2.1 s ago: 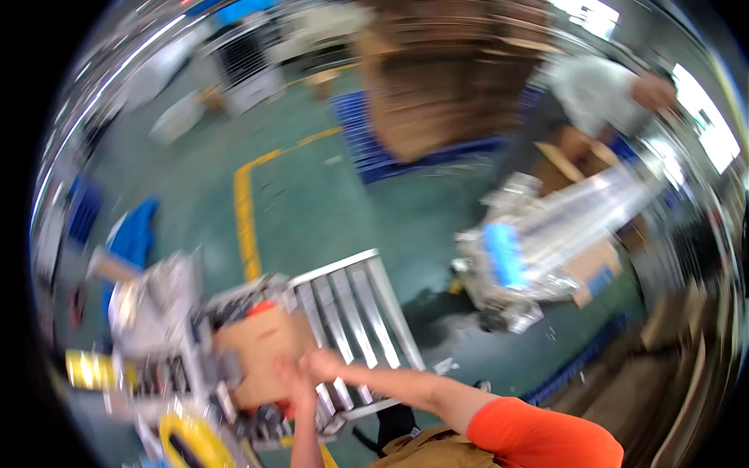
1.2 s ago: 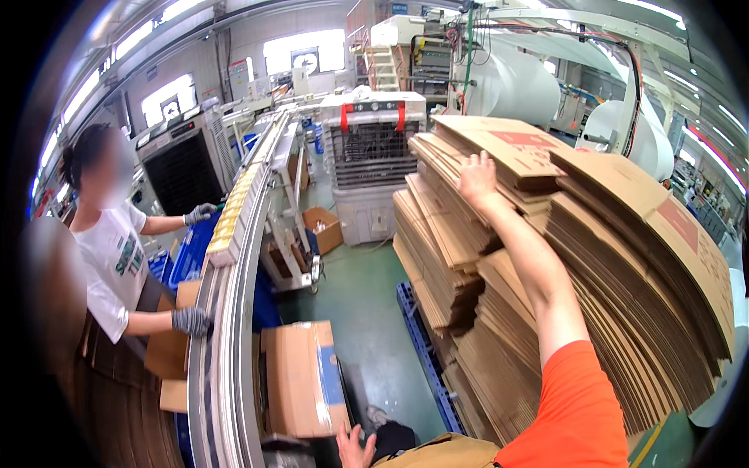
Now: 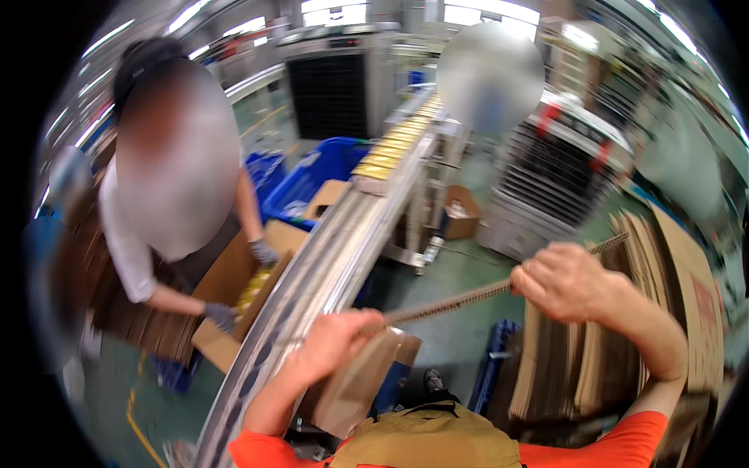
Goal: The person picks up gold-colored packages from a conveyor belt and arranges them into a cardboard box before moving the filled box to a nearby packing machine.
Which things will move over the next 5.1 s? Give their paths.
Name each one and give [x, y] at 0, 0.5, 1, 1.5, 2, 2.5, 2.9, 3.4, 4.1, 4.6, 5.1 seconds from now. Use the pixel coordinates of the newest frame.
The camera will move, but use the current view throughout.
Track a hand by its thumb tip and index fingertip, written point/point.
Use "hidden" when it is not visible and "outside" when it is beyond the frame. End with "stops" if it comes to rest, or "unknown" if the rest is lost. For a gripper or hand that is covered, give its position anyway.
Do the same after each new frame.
brown cardboard box with red print: [451, 303] [338, 354] [343, 338] [385, 328] [392, 343] [388, 331] [384, 340] [385, 336] [381, 348] [373, 359] [372, 363]
left hand: [376, 336]/[378, 318] [336, 398]/[325, 383] [299, 414]/[291, 426] [372, 370]/[376, 393] [402, 373]/[392, 379] [408, 358]/[388, 352] [366, 374]/[340, 374] [368, 365]/[339, 366] [338, 422]/[345, 412] [339, 397]/[327, 401] [326, 420]/[333, 416]
right hand: [527, 290]/[528, 276] [373, 315]/[353, 301] [394, 306]/[394, 293] [429, 336]/[424, 318] [401, 325]/[389, 326] [395, 291]/[387, 292] [389, 299]/[375, 265] [396, 306]/[381, 271] [403, 360]/[382, 348] [369, 365]/[354, 340] [403, 281]/[403, 286]

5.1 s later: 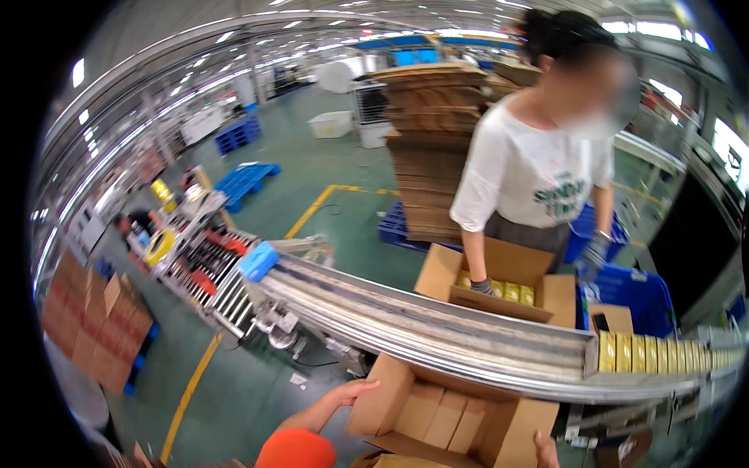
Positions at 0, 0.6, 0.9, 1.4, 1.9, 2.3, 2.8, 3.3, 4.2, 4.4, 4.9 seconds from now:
left hand: [377, 384]/[384, 389] [390, 386]/[386, 383] stops
right hand: [538, 427]/[532, 428] [502, 425]/[511, 424] [485, 424]/[503, 415] [493, 429]/[504, 419] [494, 431]/[504, 424] stops

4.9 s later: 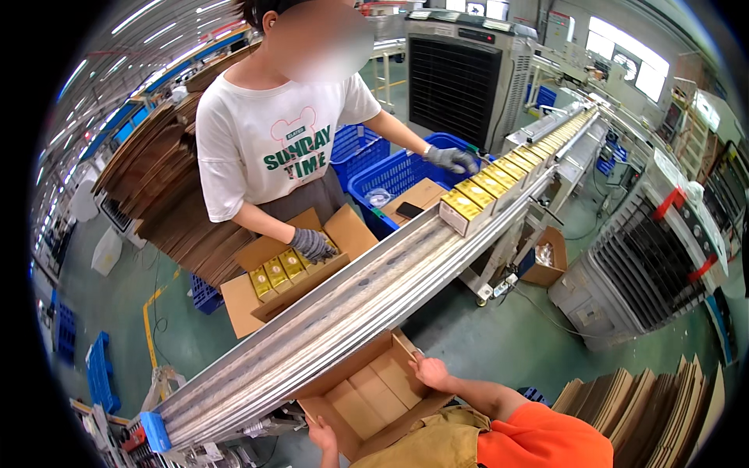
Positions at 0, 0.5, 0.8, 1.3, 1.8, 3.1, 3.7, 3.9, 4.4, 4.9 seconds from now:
brown cardboard box with red print: [369, 395] [369, 395] [368, 398] [370, 400] [372, 400] [373, 396] [386, 386] stops
row of five gold packages: hidden hidden hidden hidden hidden [493, 188] [470, 203] [444, 222] [353, 295] [413, 393]
left hand: [319, 419]/[305, 414] [319, 419]/[305, 414] [321, 418]/[306, 413] [323, 418]/[309, 413] [323, 418]/[309, 413] [316, 417]/[302, 413] [332, 410]/[321, 407] [348, 320]/[346, 322] [328, 318]/[303, 315] [400, 415]/[370, 416]
right hand: [411, 363]/[416, 356] [411, 364]/[416, 356] [413, 363]/[417, 355] [414, 362]/[418, 354] [414, 362]/[418, 354] [411, 354]/[420, 351] [489, 182]/[505, 177] [474, 198]/[490, 188] [386, 276]/[397, 253] [430, 381]/[449, 357]

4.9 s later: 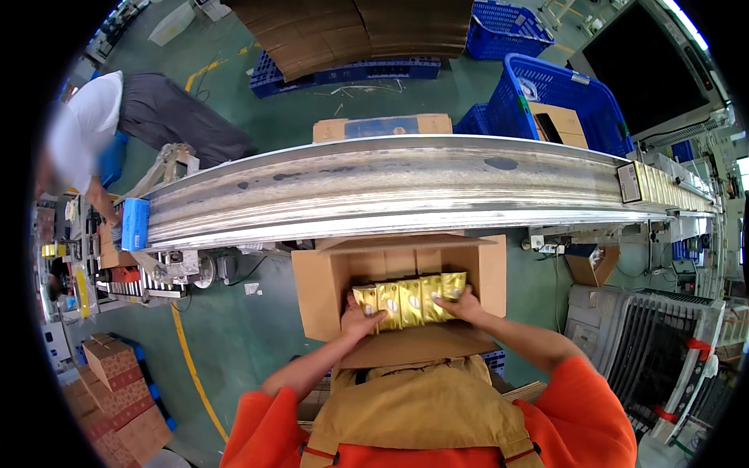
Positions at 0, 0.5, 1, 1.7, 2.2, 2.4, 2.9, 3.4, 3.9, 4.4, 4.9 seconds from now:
row of five gold packages: [410, 301] [393, 292] [385, 288] [379, 302] stops
row of five gold packages: hidden hidden [647, 183] [613, 178] [470, 164] [407, 172] [342, 240] [373, 273] [375, 284] [377, 274] [371, 262]
left hand: [382, 315]/[353, 294] [372, 319]/[374, 298] [398, 308]/[413, 295] [456, 215]/[450, 204] [411, 162]/[392, 147] [361, 165]/[347, 150] [290, 262]/[236, 222] [358, 281]/[320, 264] [359, 274]/[348, 261] [371, 293]/[365, 267] [422, 285]/[419, 274]
right hand: [436, 303]/[467, 290] [419, 321]/[418, 298] [564, 244]/[565, 242] [635, 174]/[645, 176] [519, 173]/[534, 165] [460, 173]/[477, 158] [421, 273]/[480, 229] [403, 277]/[436, 260] [397, 285]/[408, 266] [393, 299]/[401, 293] [642, 185]/[651, 188]

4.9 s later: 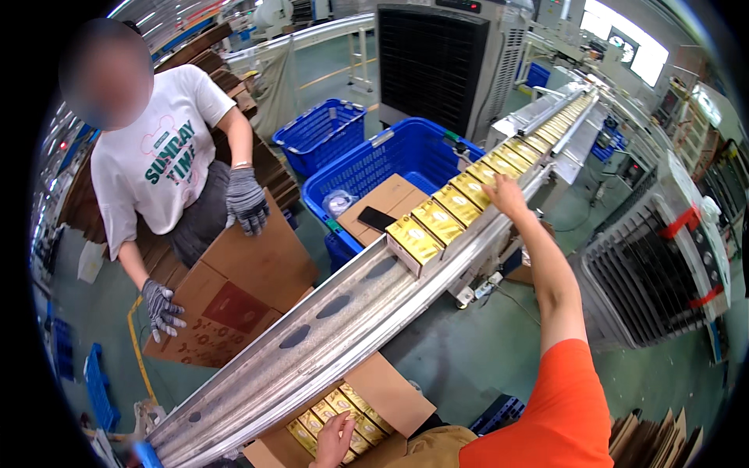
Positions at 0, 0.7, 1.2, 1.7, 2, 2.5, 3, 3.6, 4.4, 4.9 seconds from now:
row of five gold packages: [452, 211] [305, 333] [347, 450] [359, 441] [355, 444] stops
row of five gold packages: hidden hidden hidden hidden [469, 201] [468, 201] [405, 255] [284, 417] [329, 420] [332, 418]
left hand: [352, 424]/[348, 416] [270, 366]/[253, 360] outside/[300, 465] outside [352, 456]/[344, 449] [326, 406]/[327, 406] [318, 337]/[318, 334] [279, 458]/[241, 450] [349, 447]/[327, 431] [359, 421]/[347, 403]
right hand: [484, 187]/[496, 177] [329, 318]/[347, 281] [367, 442]/[381, 413] [387, 450]/[386, 434] [361, 410]/[365, 404] [492, 172]/[507, 167] [434, 228]/[457, 207] [344, 414]/[354, 358] [373, 433]/[351, 410] [442, 279]/[448, 269]

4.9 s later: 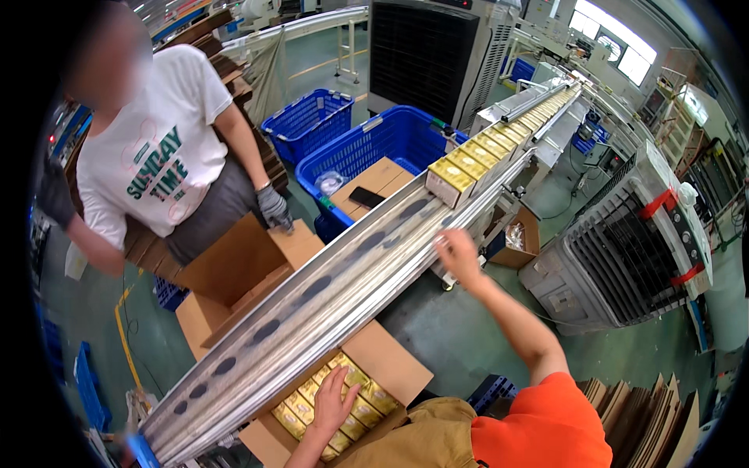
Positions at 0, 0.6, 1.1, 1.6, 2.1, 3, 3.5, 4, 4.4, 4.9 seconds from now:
row of five gold packages: [474, 161] [461, 179] [346, 268] [309, 427] [351, 429] stops
row of five gold packages: hidden hidden hidden hidden hidden [478, 161] [469, 179] [355, 267] [279, 369] [319, 399]
left hand: [358, 388]/[346, 370] [326, 358]/[312, 343] [308, 298]/[287, 296] [286, 452]/[254, 442] [340, 452]/[326, 454] [320, 336]/[317, 339] [318, 336]/[319, 345] [313, 290]/[300, 289] [260, 417]/[223, 411] [307, 421]/[277, 418]
right hand: [437, 245]/[442, 236] [476, 150]/[496, 145] [379, 241]/[391, 219] [352, 401]/[361, 362] [358, 425]/[335, 402] [496, 162]/[503, 155] [484, 144]/[500, 142] [390, 243]/[407, 217] [333, 360]/[338, 300] [350, 375]/[359, 358]

